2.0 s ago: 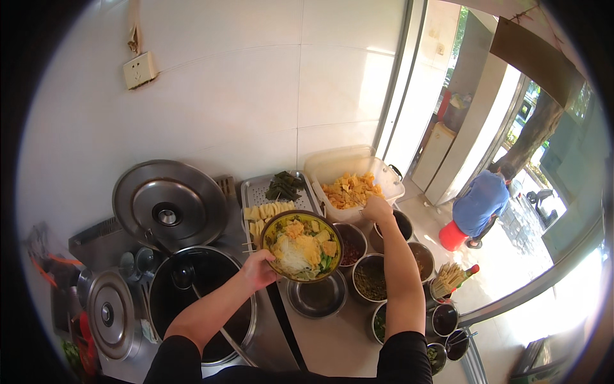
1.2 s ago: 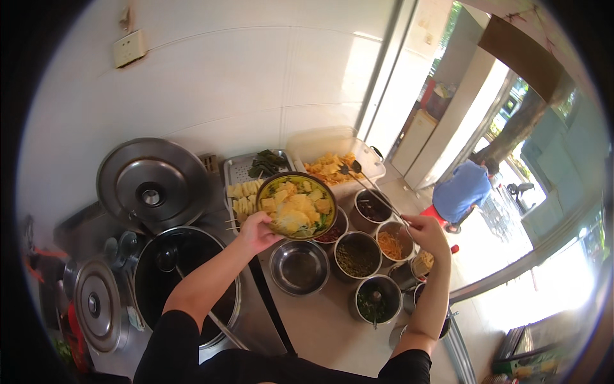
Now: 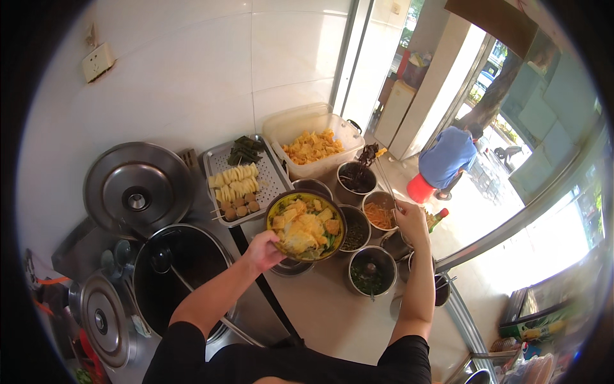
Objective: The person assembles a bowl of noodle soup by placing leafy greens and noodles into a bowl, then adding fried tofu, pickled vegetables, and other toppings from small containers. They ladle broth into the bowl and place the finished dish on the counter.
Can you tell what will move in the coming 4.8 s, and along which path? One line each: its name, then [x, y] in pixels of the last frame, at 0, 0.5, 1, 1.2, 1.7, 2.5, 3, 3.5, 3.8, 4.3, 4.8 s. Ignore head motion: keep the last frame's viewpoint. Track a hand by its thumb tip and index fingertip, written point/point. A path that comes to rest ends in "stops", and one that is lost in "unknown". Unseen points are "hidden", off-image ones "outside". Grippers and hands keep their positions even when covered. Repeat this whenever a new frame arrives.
yellow-green noodle bowl: [305, 226] [326, 205] [308, 212] [300, 215] [293, 271] [308, 252] [318, 255] [329, 237] [337, 226] [316, 232] [273, 275]
metal tongs: [384, 180] [371, 236] [374, 249] [385, 230] [385, 228] [391, 224] [385, 226] [398, 224] [386, 251] [391, 239] [386, 231]
portion of dark shredded fungus: [368, 155] [325, 202] [306, 207] [296, 211] [289, 266] [303, 247] [313, 250] [325, 233] [332, 223] hidden hidden
portion of pickled bamboo strips: hidden hidden hidden hidden hidden [376, 210] [378, 213] [387, 196] [360, 208] [320, 228] [275, 276]
left hand: [278, 238]/[292, 226] [304, 216]/[314, 209] [283, 225]/[294, 216] [273, 231]/[285, 219] [258, 284]/[277, 269] [278, 265]/[291, 254] [288, 266]/[302, 256] [304, 249]/[316, 240] [315, 238]/[324, 231] [288, 249]/[301, 236] [243, 291]/[259, 271]
right hand: [396, 211]/[396, 202] [397, 262]/[395, 245] [400, 280]/[398, 263] [413, 271]/[411, 254] [392, 226]/[394, 221] [398, 243]/[402, 240] [386, 240]/[388, 240] [402, 256]/[404, 250] [402, 288]/[404, 273] [393, 267]/[392, 261] [376, 269]/[380, 267]

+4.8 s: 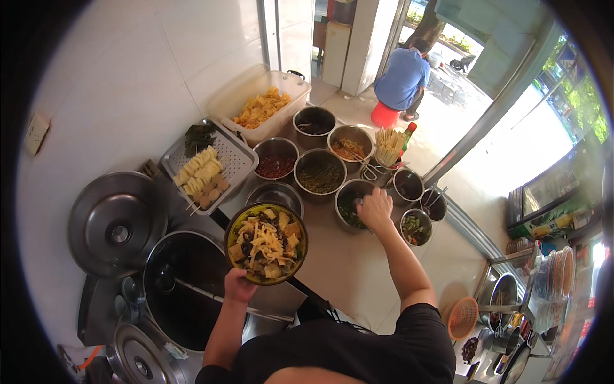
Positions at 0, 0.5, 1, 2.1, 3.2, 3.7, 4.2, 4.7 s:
yellow-green noodle bowl: [266, 244] [289, 227] [299, 219] [278, 239] [298, 206] [315, 237] [316, 234] [310, 235]
small metal serving spoon: [359, 204] [345, 181] [332, 189] hidden [349, 195] [356, 210] [366, 216] [361, 208]
portion of pickled bamboo strips: [268, 244] [293, 224] [303, 215] [280, 233] [301, 202] [319, 230] [319, 227] hidden
spoonful of chopped scallions: hidden hidden hidden hidden hidden [350, 209] [354, 205] [319, 232]
left hand: [244, 271]/[252, 245] [268, 249]/[277, 234] [280, 237]/[286, 223] [258, 264]/[266, 248] [278, 229]/[286, 212] [291, 256]/[301, 239] [293, 253]/[303, 237] [288, 257]/[298, 241]
right hand: [364, 203]/[367, 199] [361, 196]/[362, 193] [338, 191]/[339, 192] [282, 166]/[284, 167] [362, 212]/[360, 203] [365, 222]/[364, 220] [381, 230]/[377, 225] [375, 228]/[375, 219]

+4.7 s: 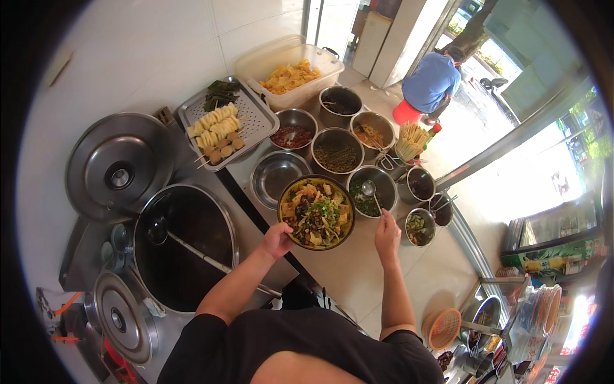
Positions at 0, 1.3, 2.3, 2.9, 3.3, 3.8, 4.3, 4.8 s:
yellow-green noodle bowl: [316, 212] [179, 343] [177, 334] stops
long steel ladle: [211, 260] [214, 282] [206, 259] [205, 259] [211, 259] [214, 284] [218, 335] [211, 373]
spoonful of chopped scallions: [325, 210] [188, 327] [183, 323] [181, 324] [181, 324] [177, 318] [179, 314] hidden
left hand: [289, 229]/[302, 216] [193, 354]/[188, 338] [198, 350]/[189, 346] [197, 351]/[188, 348] [197, 350]/[189, 348] [192, 346]/[184, 342] [194, 342]/[185, 339] [198, 350]/[191, 344]
right hand: [382, 218]/[383, 210] [236, 307]/[242, 305] [208, 270]/[215, 275] [203, 268]/[207, 273] [208, 271]/[211, 276] [226, 305]/[231, 305] [256, 358]/[252, 347] outside/[254, 382]

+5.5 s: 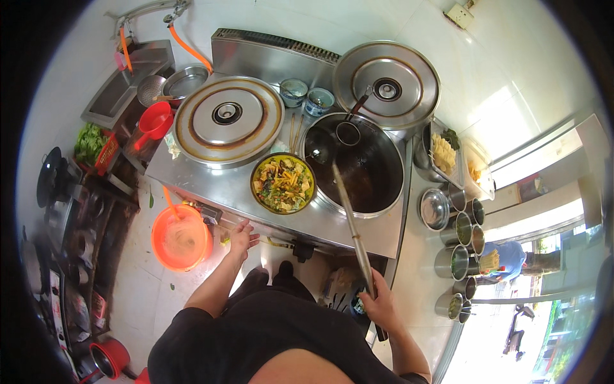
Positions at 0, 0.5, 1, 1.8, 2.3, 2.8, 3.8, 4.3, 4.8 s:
long steel ladle: [351, 226] [363, 209] [365, 197] [358, 195] [386, 201] [380, 226] [357, 228] [379, 214] [368, 184]
left hand: [249, 225]/[248, 220] [245, 233]/[243, 229] [238, 238]/[236, 234] [237, 243]/[236, 240] [245, 234]/[244, 234] [247, 239]/[245, 236] [230, 287]/[231, 280] [247, 273]/[244, 274] [252, 265]/[251, 266]
right hand: [362, 292]/[371, 266] [364, 210]/[371, 216] [361, 199]/[364, 204] [357, 191]/[360, 198] [386, 220]/[386, 226] [400, 273]/[391, 262] [377, 295]/[374, 272] [381, 261]/[380, 251] [371, 221]/[371, 210]

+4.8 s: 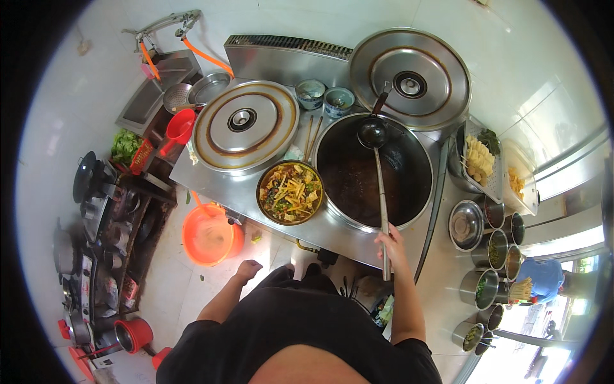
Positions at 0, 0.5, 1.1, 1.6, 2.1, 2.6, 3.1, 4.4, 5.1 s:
yellow-green noodle bowl: [290, 192] [290, 192] [298, 202] [353, 320] [385, 368] [408, 365] [413, 365] stops
left hand: [261, 266]/[261, 267] [251, 181]/[257, 182] [273, 168]/[294, 180] [354, 269]/[361, 288] [401, 339]/[396, 347] [422, 335]/[416, 346] [400, 371]/[418, 359] outside outside
right hand: [381, 234]/[383, 222] [341, 220]/[352, 213] [341, 228]/[326, 212] [374, 350]/[369, 326] outside/[386, 369] [398, 380]/[401, 368] outside outside outside

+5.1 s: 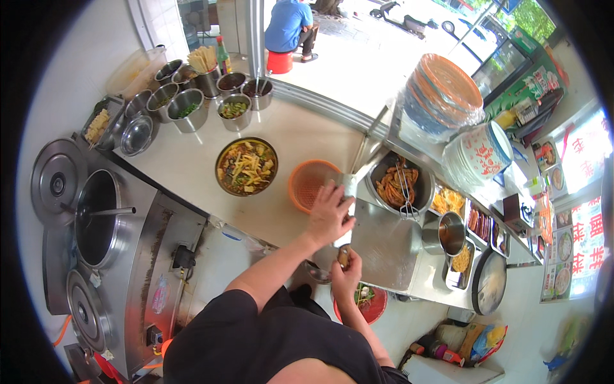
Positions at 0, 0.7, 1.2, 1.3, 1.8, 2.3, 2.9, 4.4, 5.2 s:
yellow-green noodle bowl: [247, 166] [247, 166] [252, 161] [256, 156] [282, 120] [291, 111] [291, 111] [291, 111] hidden
wooden-handled cleaver: [346, 213] [282, 147] [317, 191] [333, 214] [374, 276] [387, 254] [389, 233] hidden hidden
portion of chopped meat: [340, 211] [251, 166] [258, 162] [261, 157] [284, 122] [294, 113] [294, 113] hidden hidden
left hand: [352, 219]/[352, 200] [237, 164]/[226, 150] [240, 185]/[232, 177] [242, 179]/[235, 170] [266, 137]/[263, 131] [273, 134]/[273, 135] [219, 336]/[221, 341] outside [291, 383]/[298, 383]
right hand: [336, 262]/[346, 251] [285, 194]/[298, 180] [314, 242]/[328, 232] [326, 262]/[340, 254] [351, 306]/[361, 304] [367, 276]/[376, 276] [372, 255]/[387, 251] [209, 260]/[209, 254] [211, 255]/[212, 248]

